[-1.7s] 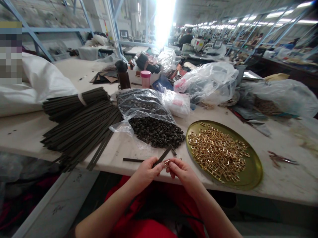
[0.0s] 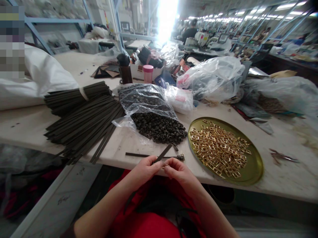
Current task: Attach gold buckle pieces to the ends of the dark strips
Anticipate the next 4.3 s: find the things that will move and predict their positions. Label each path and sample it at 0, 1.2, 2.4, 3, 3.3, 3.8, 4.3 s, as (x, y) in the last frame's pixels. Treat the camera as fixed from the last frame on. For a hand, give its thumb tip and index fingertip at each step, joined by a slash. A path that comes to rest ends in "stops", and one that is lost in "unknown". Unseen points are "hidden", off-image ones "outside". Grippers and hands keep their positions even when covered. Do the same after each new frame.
dark strip: (158, 159) (158, 162) (162, 164) (166, 161) stops
right hand: (164, 167)/(166, 169) (165, 164)/(166, 167) (170, 160)/(166, 155) (166, 163)/(165, 164) stops

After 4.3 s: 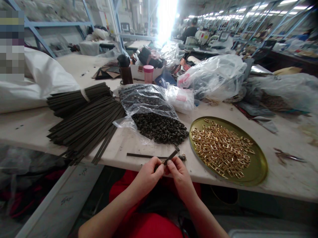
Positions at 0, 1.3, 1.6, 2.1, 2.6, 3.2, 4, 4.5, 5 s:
gold buckle: hidden (165, 166) (163, 168) (169, 161) (165, 166) (163, 169) hidden hidden (163, 172)
left hand: (164, 165)/(163, 170) (162, 170)/(162, 172) (162, 167)/(162, 170) (162, 167)/(161, 173) (163, 167)/(164, 171) (163, 167)/(161, 172) (163, 167)/(160, 173) (163, 166)/(161, 174) (163, 167)/(162, 178)
right hand: (167, 161)/(166, 164) (168, 160)/(167, 164) (164, 166)/(164, 163) (171, 162)/(171, 159) (165, 167)/(166, 164) (164, 166)/(165, 166) (163, 169)/(164, 165) (163, 167)/(164, 166) (163, 168)/(164, 168)

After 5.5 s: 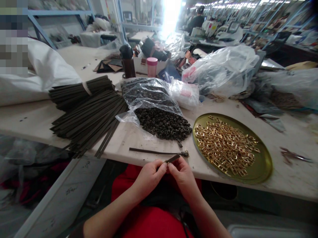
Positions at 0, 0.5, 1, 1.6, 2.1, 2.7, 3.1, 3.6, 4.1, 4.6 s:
dark strip: (169, 161) (168, 161) (162, 166) (160, 168) (162, 171) (163, 172) (163, 171) (165, 170) (163, 167) (160, 163)
gold buckle: (167, 165) (167, 165) (166, 162) (163, 166) (166, 169) (166, 170) (167, 169) (168, 167) (166, 166) (164, 160)
left hand: (167, 164)/(165, 174) (166, 164)/(162, 174) (168, 168)/(163, 174) (164, 167)/(160, 174) (167, 174)/(167, 179) (165, 174)/(164, 180) (164, 175)/(165, 180) (166, 174)/(167, 181) (168, 171)/(169, 176) (165, 167)/(169, 166)
right hand: (167, 163)/(168, 164) (170, 162)/(169, 165) (171, 163)/(171, 163) (168, 170)/(164, 166) (168, 170)/(172, 173) (169, 171)/(173, 174) (171, 172)/(174, 173) (167, 172)/(174, 167) (169, 165)/(169, 164) (167, 167)/(166, 159)

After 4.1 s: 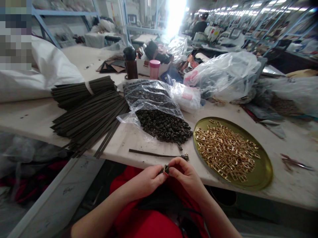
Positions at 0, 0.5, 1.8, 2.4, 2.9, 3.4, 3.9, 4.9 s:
dark strip: (163, 171) (160, 166) (166, 172) (167, 166) (168, 168) (169, 173) (168, 160) (170, 155)
gold buckle: (166, 169) (164, 163) (167, 166) (169, 165) (168, 163) (167, 168) hidden hidden
left hand: (168, 174)/(169, 179) (165, 170)/(169, 169) (166, 167)/(169, 173) (168, 165)/(168, 170) (168, 163)/(168, 168) (167, 170)/(170, 155) (167, 160)/(171, 159) (172, 156)/(174, 160)
right hand: (170, 168)/(170, 167) (167, 170)/(166, 162) (173, 171)/(170, 171) (172, 163)/(173, 162) (174, 169)/(169, 167) (175, 174)/(169, 172) (184, 154)/(182, 153) (186, 162)/(184, 161)

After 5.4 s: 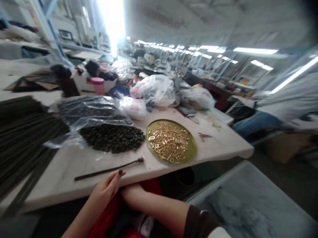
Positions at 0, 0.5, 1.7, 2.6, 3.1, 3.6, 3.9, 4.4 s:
dark strip: (120, 172) (121, 174) (124, 166) (120, 179) (119, 181) (120, 180) (120, 181) (121, 184)
gold buckle: hidden hidden (126, 164) (123, 171) (123, 173) (128, 170) (131, 171) (130, 177)
left hand: (123, 173)/(126, 173) (122, 175)/(125, 173) (125, 166)/(131, 166) (121, 180)/(124, 162) (122, 179)/(121, 165) (124, 180)/(124, 179) (123, 183)/(125, 180) (124, 186)/(126, 183)

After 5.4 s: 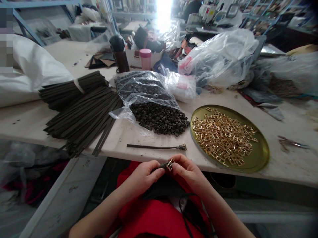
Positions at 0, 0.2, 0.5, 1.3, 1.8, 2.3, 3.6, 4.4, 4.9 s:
gold buckle: (170, 165) (169, 162) (168, 163) (166, 163) (167, 167) (167, 168) (168, 168) (167, 162) (168, 158)
right hand: (171, 165)/(169, 163) (167, 168)/(167, 160) (171, 161)/(166, 159) (170, 164)/(168, 164) (170, 163)/(171, 169) (169, 163)/(172, 169) (177, 160)/(177, 162) (168, 164)/(163, 166) (163, 160)/(163, 159)

